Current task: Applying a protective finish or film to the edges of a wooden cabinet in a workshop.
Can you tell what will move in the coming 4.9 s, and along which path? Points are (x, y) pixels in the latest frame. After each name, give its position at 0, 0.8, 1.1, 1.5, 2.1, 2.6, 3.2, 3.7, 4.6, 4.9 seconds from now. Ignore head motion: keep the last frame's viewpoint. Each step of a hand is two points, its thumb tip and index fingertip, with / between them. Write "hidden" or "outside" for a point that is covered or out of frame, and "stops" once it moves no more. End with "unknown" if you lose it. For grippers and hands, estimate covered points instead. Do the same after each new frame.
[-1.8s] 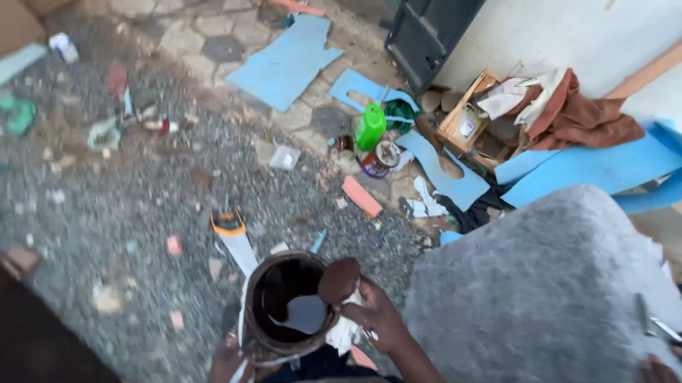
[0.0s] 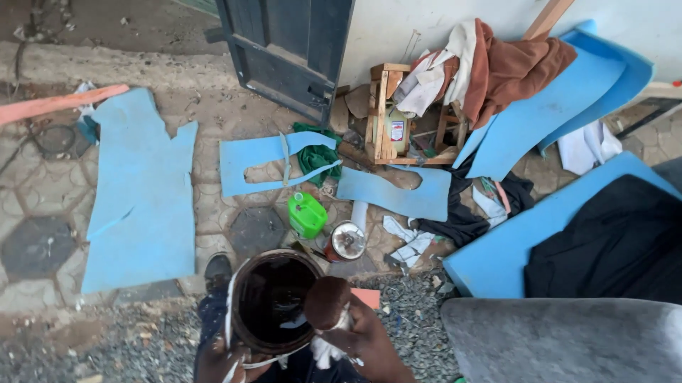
open tin of dark brown stain: (277, 301) (246, 164) (285, 142) (308, 148) (349, 200) (360, 206) stops
brown-stained sponge pad with white rag: (328, 314) (278, 197) (296, 170) (300, 151) (350, 204) (349, 206) (346, 203) (352, 238) (351, 244) (351, 244)
worn grey sandpaper sheet: hidden hidden hidden hidden hidden (324, 214) (325, 202) (334, 196) (308, 221) (281, 208)
right hand: (318, 325)/(317, 295) (268, 186)/(287, 184) (289, 159)/(296, 162) (300, 140)/(304, 151) (345, 199)/(352, 208) (351, 206)/(355, 209) (347, 203)/(348, 205) (349, 235)/(350, 236) unknown

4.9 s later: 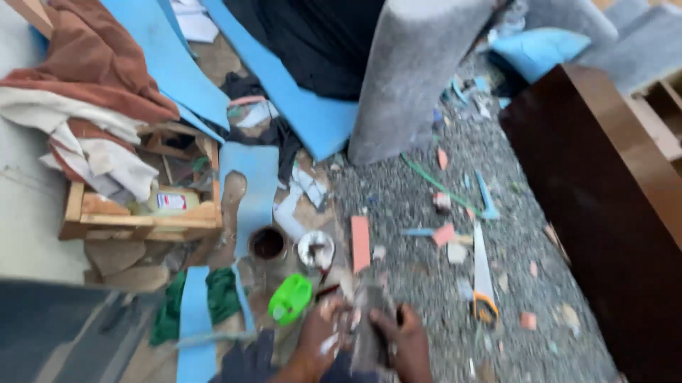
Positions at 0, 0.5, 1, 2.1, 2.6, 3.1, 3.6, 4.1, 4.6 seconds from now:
worn grey sandpaper sheet: (368, 324) outside outside (657, 167) outside outside outside outside outside
left hand: (355, 314)/(354, 309) outside outside (663, 159)/(650, 157) (681, 90)/(672, 88) outside outside outside outside
right hand: (373, 313)/(383, 314) outside outside outside/(676, 170) outside outside outside outside outside

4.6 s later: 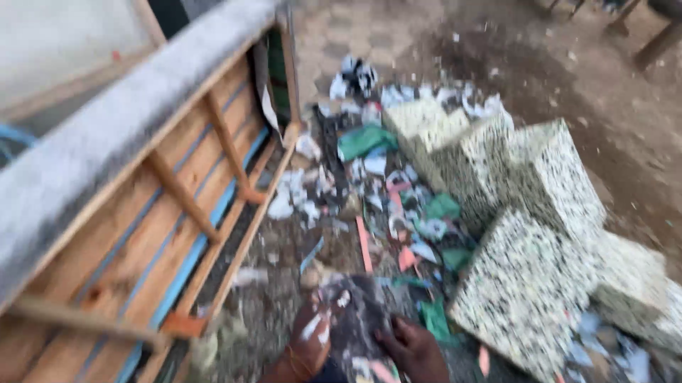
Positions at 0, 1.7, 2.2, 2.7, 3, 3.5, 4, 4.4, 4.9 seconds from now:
worn grey sandpaper sheet: (357, 317) outside outside outside outside outside outside outside outside
left hand: (344, 288)/(346, 276) outside unknown
right hand: (375, 326)/(380, 324) outside outside outside outside outside outside outside outside

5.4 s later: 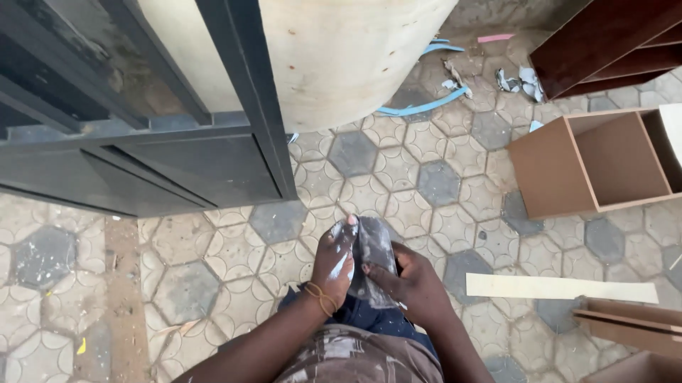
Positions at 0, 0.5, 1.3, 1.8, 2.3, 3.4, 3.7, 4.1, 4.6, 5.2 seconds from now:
worn grey sandpaper sheet: (375, 259) (500, 226) (605, 69) outside outside outside outside outside outside outside
left hand: (355, 219)/(358, 227) (485, 201)/(485, 199) (585, 57)/(592, 61) outside outside outside outside outside outside outside
right hand: (367, 262)/(368, 256) (516, 223)/(506, 219) (615, 87)/(617, 67) outside outside outside outside outside outside outside

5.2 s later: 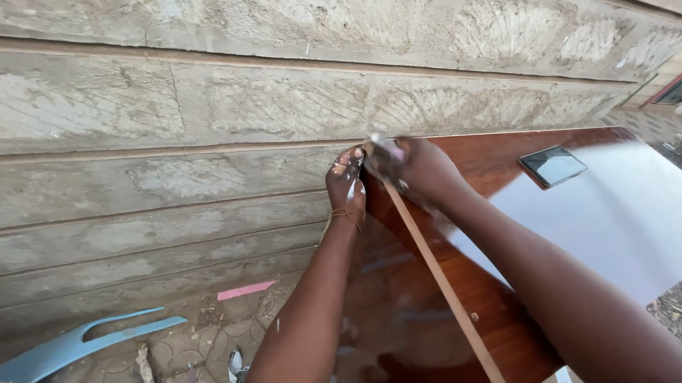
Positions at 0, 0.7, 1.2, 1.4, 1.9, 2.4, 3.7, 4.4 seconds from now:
worn grey sandpaper sheet: (384, 157) (405, 146) (363, 174) (351, 177) (363, 208) (391, 196) (394, 202) (393, 204)
left hand: (360, 150)/(359, 146) (357, 154)/(355, 148) (353, 151)/(357, 152) (354, 161)/(355, 167) (374, 201)/(358, 195) (404, 192)/(365, 182) (387, 205)/(384, 200) (388, 212)/(384, 197)
right hand: (379, 166)/(390, 157) (394, 144)/(403, 138) (385, 153)/(378, 161) (399, 131)/(391, 125) (381, 127)/(389, 138) (380, 128)/(386, 138) (381, 127)/(386, 146) (374, 127)/(386, 152)

